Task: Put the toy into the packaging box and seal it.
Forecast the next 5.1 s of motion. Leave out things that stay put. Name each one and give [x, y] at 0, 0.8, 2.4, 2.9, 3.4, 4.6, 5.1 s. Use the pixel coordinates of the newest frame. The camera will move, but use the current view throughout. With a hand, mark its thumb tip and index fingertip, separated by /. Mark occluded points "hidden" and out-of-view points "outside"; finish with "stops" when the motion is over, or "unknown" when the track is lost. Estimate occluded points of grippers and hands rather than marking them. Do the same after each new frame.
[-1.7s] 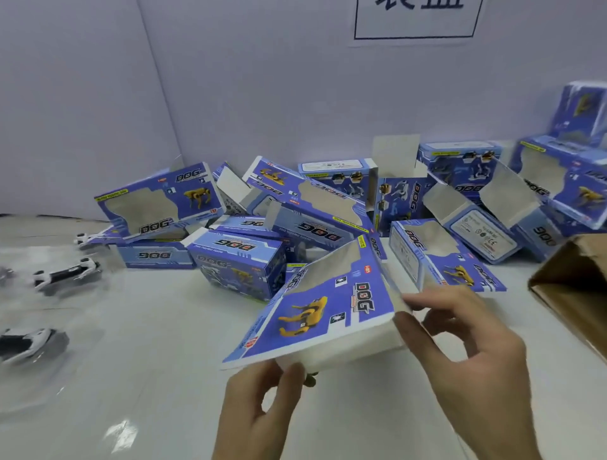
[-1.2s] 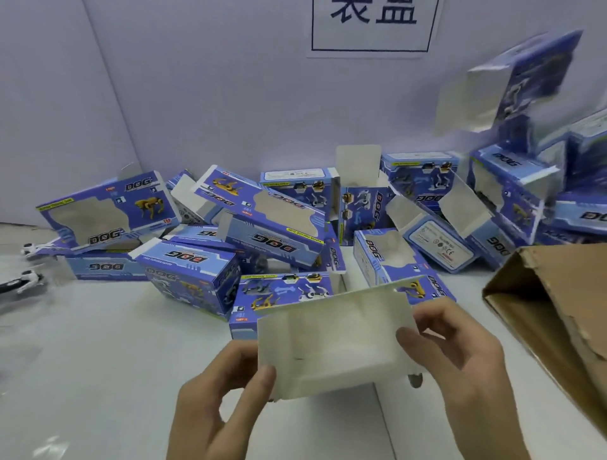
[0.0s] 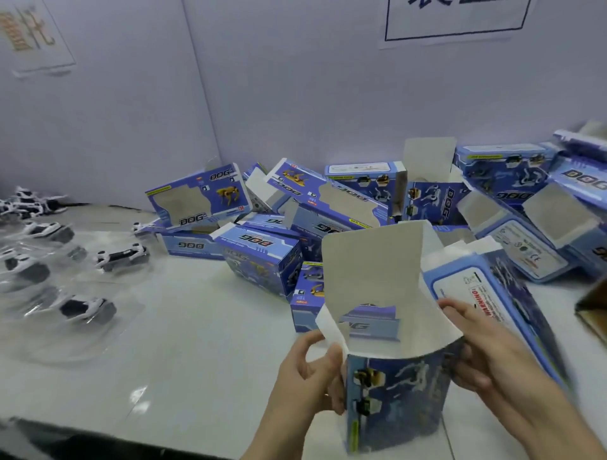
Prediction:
blue DOG toy box: [394, 370] [406, 382] [245, 379] hidden hidden [341, 432] [360, 429]
robot dog toy in clear tray: [83, 308] [123, 344] [382, 413] hidden hidden outside [350, 455]
left hand: [344, 346]/[339, 332] [160, 338]/[152, 335] [248, 447]/[183, 377] unknown
right hand: [440, 313]/[419, 305] [498, 356]/[473, 340] [381, 414]/[416, 368] unknown

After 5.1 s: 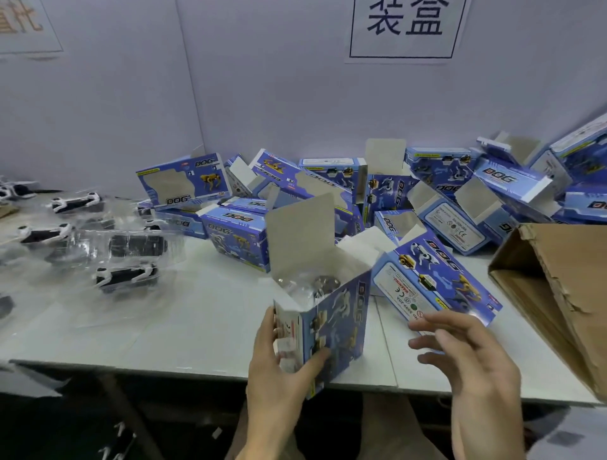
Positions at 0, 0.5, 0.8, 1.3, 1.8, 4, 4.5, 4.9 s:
blue DOG toy box: [322, 322] [334, 330] [335, 327] [339, 332] [340, 330] [341, 321] stops
left hand: [338, 354]/[288, 305] [323, 347]/[295, 295] [322, 343]/[294, 281] [332, 295]/[328, 249] [359, 302]/[348, 260] [381, 323]/[384, 261] [384, 318]/[382, 262] [372, 321]/[375, 258]
right hand: [437, 331]/[424, 320] [371, 181]/[390, 228] [307, 269]/[331, 283] [315, 276]/[326, 290] [404, 216]/[398, 211] [308, 202]/[306, 218] [303, 221]/[313, 235] [304, 243]/[295, 257]

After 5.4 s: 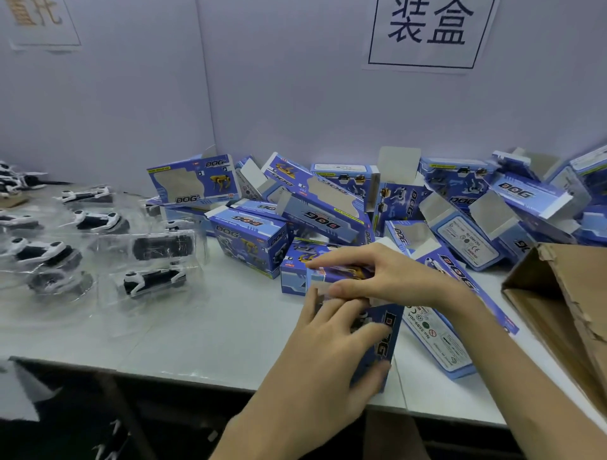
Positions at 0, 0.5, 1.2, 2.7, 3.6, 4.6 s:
left hand: [385, 361]/[386, 331] [384, 392]/[391, 370] [389, 396]/[395, 384] [345, 322]/[354, 288] [347, 322]/[358, 296] [324, 305]/[328, 297]
right hand: [328, 289]/[306, 265] [332, 291]/[305, 275] [335, 280]/[333, 275] [391, 308]/[380, 292] [375, 315]/[372, 297] [375, 315]/[370, 303]

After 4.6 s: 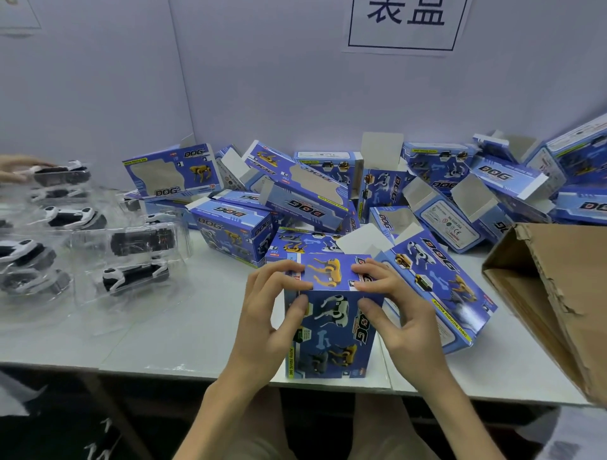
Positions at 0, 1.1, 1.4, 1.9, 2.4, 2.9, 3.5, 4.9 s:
blue DOG toy box: [330, 318] [497, 226] outside hidden hidden hidden hidden hidden
blue DOG toy box: [438, 289] [438, 289] [438, 289] [419, 303] [361, 340] [361, 336] [367, 358] hidden
left hand: [307, 292]/[310, 283] [332, 399]/[322, 327] [332, 400]/[331, 360] [334, 381]/[307, 331] [292, 324]/[293, 319] [299, 341]/[299, 335] [308, 368]/[300, 360] unknown
right hand: [358, 299]/[352, 288] [572, 286]/[538, 272] [515, 269]/[516, 259] [452, 347]/[463, 329] [411, 368]/[410, 350] [401, 340]/[400, 330] [407, 366]/[397, 363] unknown

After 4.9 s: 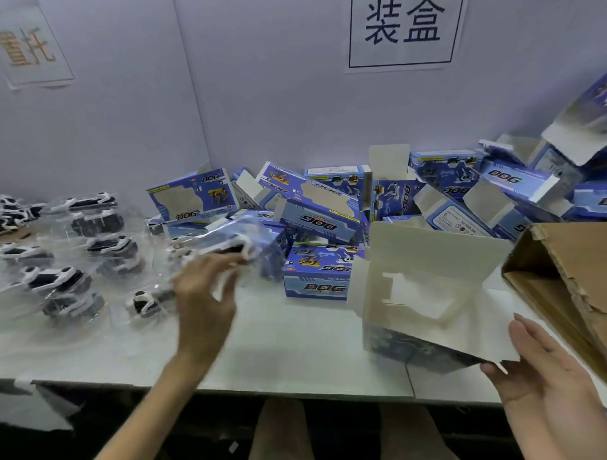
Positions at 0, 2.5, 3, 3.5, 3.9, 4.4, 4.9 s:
blue DOG toy box: hidden hidden [258, 348] [274, 354] [308, 314] [331, 322] [324, 306]
robot dog toy in clear tray: hidden hidden [377, 346] [372, 356] [305, 290] [322, 274] [310, 260]

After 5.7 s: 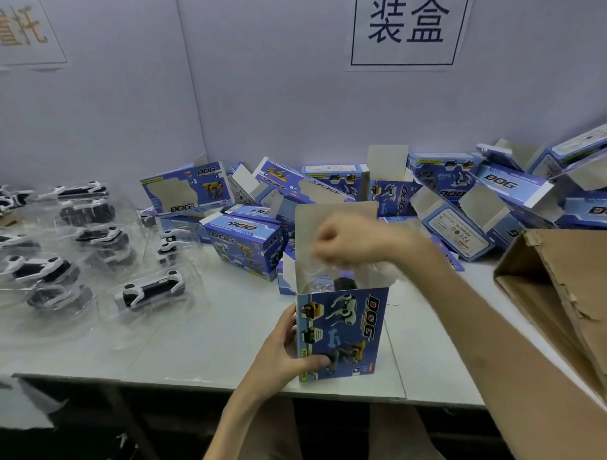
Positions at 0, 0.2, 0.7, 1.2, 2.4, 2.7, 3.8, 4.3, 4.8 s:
left hand: [332, 355]/[315, 305] [328, 344]/[310, 299] [300, 277]/[315, 266] [354, 277]/[340, 263] [404, 330]/[370, 255] [398, 326]/[369, 262] [376, 323]/[364, 260] [384, 336]/[366, 266] [382, 327]/[365, 256]
right hand: [308, 247]/[327, 261] [306, 269]/[327, 287] [309, 272]/[324, 289] [431, 205]/[414, 207] [385, 270]/[362, 272] [394, 262]/[368, 267] [285, 184]/[307, 214] [284, 205]/[332, 221] [312, 247]/[304, 266]

